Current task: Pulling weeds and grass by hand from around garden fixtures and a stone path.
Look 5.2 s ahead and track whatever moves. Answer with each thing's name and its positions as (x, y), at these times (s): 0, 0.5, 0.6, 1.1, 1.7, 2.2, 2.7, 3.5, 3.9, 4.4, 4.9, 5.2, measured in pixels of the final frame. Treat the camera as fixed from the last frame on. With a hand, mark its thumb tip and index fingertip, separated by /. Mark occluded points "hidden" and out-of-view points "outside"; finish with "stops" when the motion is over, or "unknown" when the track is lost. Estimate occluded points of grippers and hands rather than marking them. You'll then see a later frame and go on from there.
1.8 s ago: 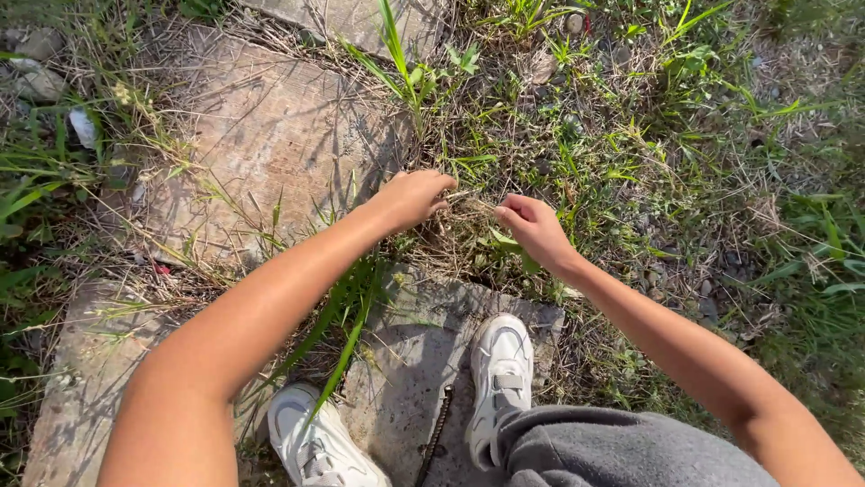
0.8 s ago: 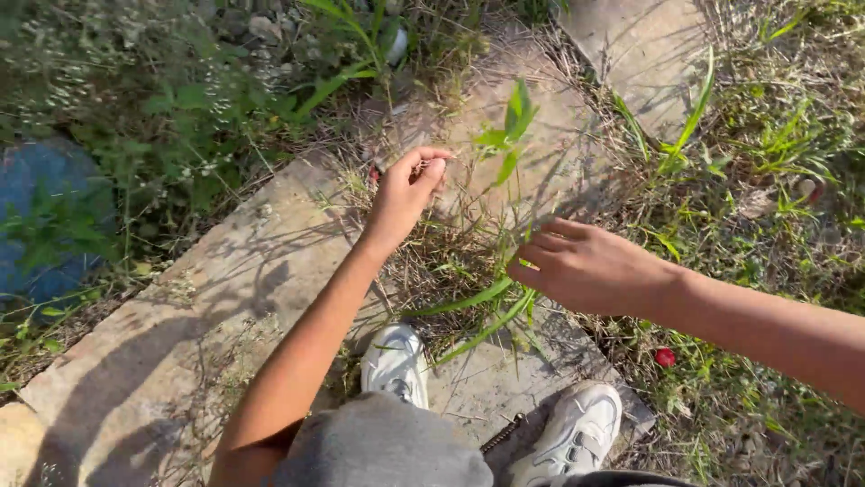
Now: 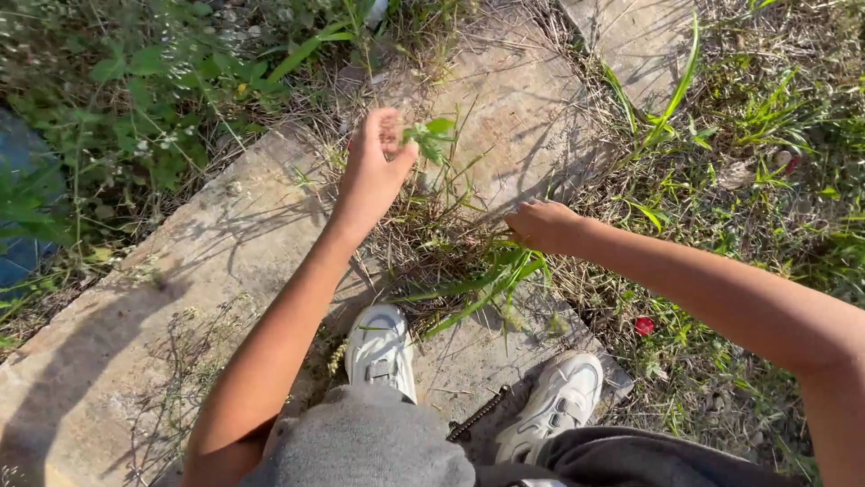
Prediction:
long-bladed green grass clump: (497, 275) (497, 275) (497, 275) (497, 275) (511, 264) (521, 261) (529, 267) (543, 265) (556, 255) (588, 256) (715, 149) (682, 136)
left hand: (411, 146)/(401, 119) (429, 179)/(414, 121) (443, 193)/(442, 148) (436, 240)/(447, 196) (402, 232)/(410, 212) (406, 244)/(425, 214) (411, 233)/(422, 217) (415, 239)/(417, 229) (414, 232)/(423, 223) (408, 228)/(423, 223) (421, 225)/(427, 187) (433, 242)/(441, 222)
right hand: (512, 240)/(522, 234) (521, 231)/(506, 232) (525, 235)/(505, 236) (526, 208)/(504, 194) (421, 256)/(447, 233) (426, 258)/(449, 225) (434, 260)/(453, 244) (446, 256)/(447, 239) (455, 260)/(468, 262) (457, 286)/(470, 293) (573, 166)/(599, 96) (506, 176)/(507, 180)

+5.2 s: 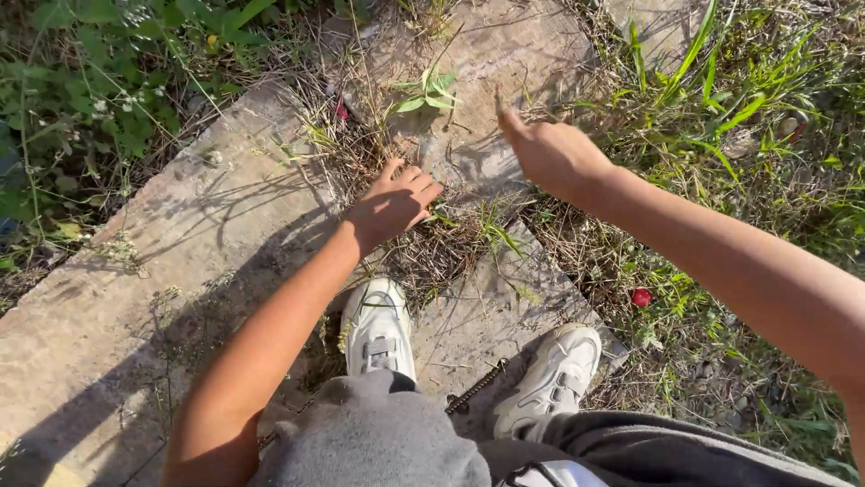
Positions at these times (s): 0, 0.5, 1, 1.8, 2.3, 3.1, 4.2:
broad-leaved weed sprig: (427, 93) (427, 93) (427, 93) (427, 93) (427, 93) (427, 93) (498, 97)
thin wiry grass stalks: hidden (431, 144) (431, 144) (431, 144) (431, 144) (431, 144) (459, 127)
left hand: (427, 212)/(436, 190) (417, 193)/(410, 172) (319, 133)/(318, 120) (409, 118)/(402, 96) (401, 100)/(402, 110) (295, 145)/(302, 137) (338, 160)/(337, 145)
right hand: (509, 138)/(509, 144) (457, 143)/(462, 149) (396, 129)/(394, 137) (413, 107)/(393, 102) (428, 124)/(399, 105) (400, 108)/(361, 71) (418, 175)/(430, 156)

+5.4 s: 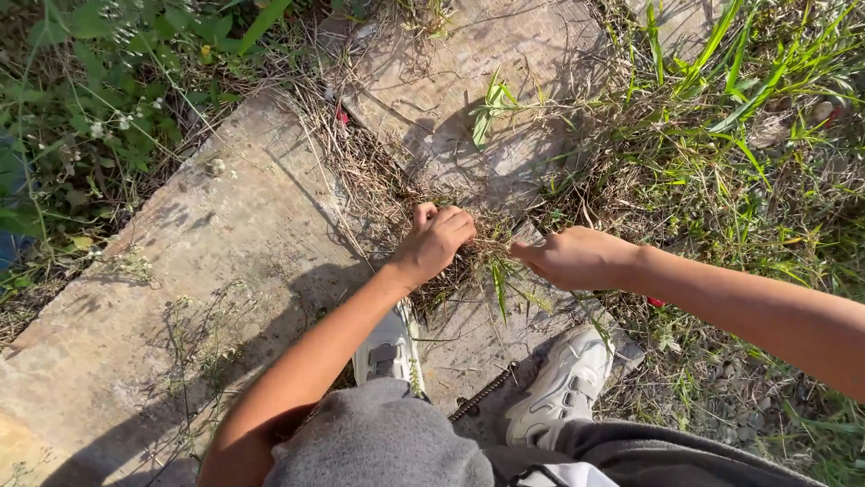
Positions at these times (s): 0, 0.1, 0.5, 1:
half-dry grass tuft: (497, 250) (521, 270) (723, 115) (652, 110)
left hand: (458, 237)/(473, 236) (482, 254)/(495, 259) (515, 193)/(521, 162) (441, 216)/(462, 213)
right hand: (532, 267)/(520, 261) (569, 286)/(553, 280) (773, 173)/(809, 115) (572, 204)/(583, 195)

